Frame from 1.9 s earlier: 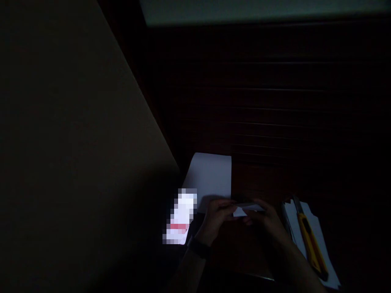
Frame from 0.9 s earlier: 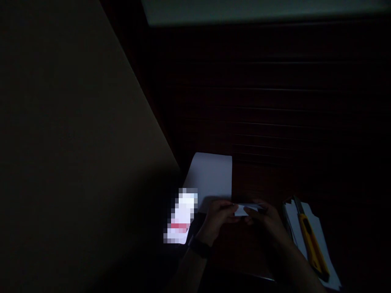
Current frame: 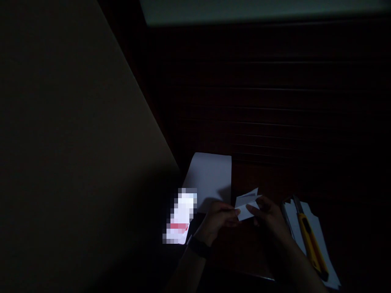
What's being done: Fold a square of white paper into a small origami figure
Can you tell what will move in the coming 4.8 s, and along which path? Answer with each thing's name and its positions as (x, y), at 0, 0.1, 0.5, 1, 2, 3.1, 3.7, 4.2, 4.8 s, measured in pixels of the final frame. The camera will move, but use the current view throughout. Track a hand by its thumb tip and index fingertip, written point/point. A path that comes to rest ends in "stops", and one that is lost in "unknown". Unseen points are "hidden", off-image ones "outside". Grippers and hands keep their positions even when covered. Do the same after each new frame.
small folded white paper: (246, 205) (246, 203) (248, 211) (246, 207) (245, 204) (239, 204) (239, 206) (239, 203) (250, 194)
left hand: (240, 210)/(238, 212) (240, 210)/(238, 212) (240, 212)/(240, 206) (237, 207)/(239, 209) (238, 207)/(238, 211) (243, 212)/(240, 203) (245, 214)/(244, 206) (247, 216)/(246, 210) (233, 204)/(231, 199)
right hand: (250, 206)/(251, 201) (250, 206)/(251, 202) (253, 211)/(251, 205) (248, 208)/(248, 195) (248, 206)/(251, 197) (250, 203)/(247, 195) (250, 203)/(248, 195) (253, 202)/(252, 194) (263, 197)/(264, 189)

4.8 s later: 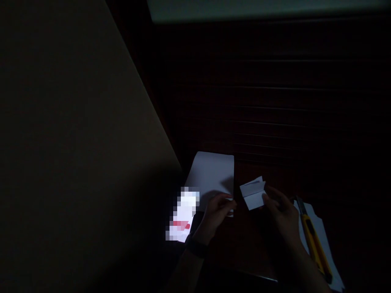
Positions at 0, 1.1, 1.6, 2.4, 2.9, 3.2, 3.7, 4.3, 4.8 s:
small folded white paper: (253, 194) (246, 205) (247, 205) (248, 216) (247, 212) (248, 216) (245, 215) (247, 214) (253, 217)
left hand: (236, 204)/(234, 199) (237, 205)/(238, 206) (242, 205)/(243, 209) (243, 214)/(238, 219) (242, 209)/(239, 215) (244, 212)/(239, 220) (239, 211)/(235, 214) (244, 217)/(244, 220) (242, 219)/(246, 223)
right hand: (267, 197)/(268, 189) (254, 215)/(249, 205) (253, 206)/(251, 211) (251, 215)/(245, 213) (253, 213)/(247, 210) (250, 214)/(249, 201) (258, 216)/(258, 203) (254, 212)/(254, 197) (260, 213)/(261, 198)

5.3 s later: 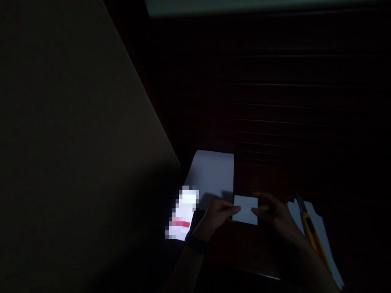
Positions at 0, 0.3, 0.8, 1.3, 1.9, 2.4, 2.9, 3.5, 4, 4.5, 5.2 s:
small folded white paper: (246, 209) (243, 210) (246, 208) (247, 208) (246, 208) (244, 209) (243, 213) (245, 214) (244, 209) (238, 212) (235, 220)
left hand: (240, 208)/(238, 217) (236, 205)/(235, 208) (239, 206)/(240, 211) (238, 208)/(238, 209) (239, 210)/(242, 209) (232, 200)/(238, 198) (237, 206)/(237, 202) (241, 208)/(240, 208) (241, 205)/(241, 199) (239, 204)/(239, 196) (236, 201)/(239, 199)
right hand: (255, 209)/(254, 195) (260, 213)/(255, 197) (252, 207)/(254, 215) (252, 206)/(250, 204) (252, 211)/(244, 205) (255, 211)/(247, 210) (258, 209)/(246, 201) (247, 209)/(244, 200) (246, 207)/(243, 195) (245, 208)/(242, 201) (247, 219)/(242, 214)

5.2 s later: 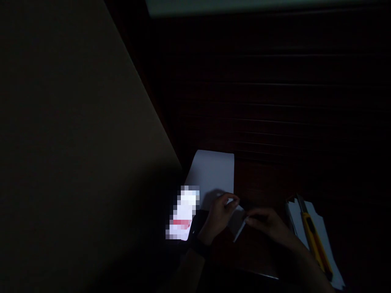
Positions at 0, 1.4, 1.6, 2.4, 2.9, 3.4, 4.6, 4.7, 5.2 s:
small folded white paper: (236, 220) (236, 225) (237, 228) (239, 223) (243, 226) (244, 221) (245, 213) stops
left hand: (236, 200)/(240, 198) (238, 204)/(240, 204) (243, 208)/(244, 207) (238, 207)/(242, 206) (240, 206)/(240, 205) (242, 209)/(242, 207) (240, 205)/(239, 205) stops
right hand: (247, 219)/(243, 214) (264, 227)/(255, 216) (251, 228)/(244, 220) (251, 214)/(250, 217) (257, 215)/(257, 220) (249, 207)/(247, 202) (250, 207)/(245, 197) (250, 207)/(245, 198) (251, 207)/(249, 199)

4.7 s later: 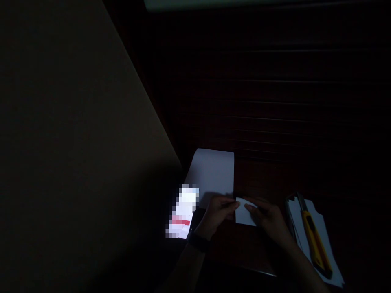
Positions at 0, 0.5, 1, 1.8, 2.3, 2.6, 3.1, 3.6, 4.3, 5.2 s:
small folded white paper: (246, 212) (247, 211) (247, 210) (245, 211) (242, 207) (242, 206) (244, 204) (245, 205) (249, 205) (247, 211)
left hand: (240, 204)/(240, 206) (239, 204)/(239, 204) (240, 207)/(241, 206) (239, 206)/(238, 204) (239, 202)/(239, 199) (240, 201)/(240, 197) (240, 203)/(243, 197) (241, 203)/(241, 199) (243, 202)/(244, 203) (246, 205)/(248, 202)

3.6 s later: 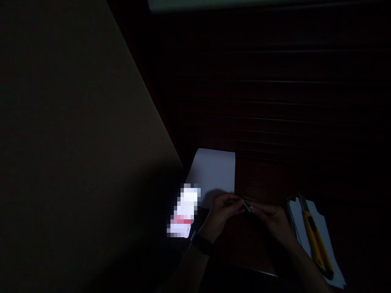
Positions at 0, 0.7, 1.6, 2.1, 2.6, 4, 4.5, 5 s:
small folded white paper: (246, 205) (250, 205) (247, 211) (249, 215) (249, 216) (247, 215) (245, 216) (242, 213)
left hand: (242, 202)/(242, 199) (244, 202)/(245, 203) (247, 205)/(249, 202) (248, 207)/(250, 202) (248, 208)/(250, 202) (245, 204)/(246, 203) (246, 204)/(246, 203) (244, 200)/(244, 199)
right hand: (252, 209)/(246, 202) (251, 206)/(247, 202) (252, 205)/(249, 202) (251, 205)/(250, 206) (252, 206)/(252, 209) (250, 213)/(253, 223) (247, 215)/(251, 226) (247, 213)/(249, 225)

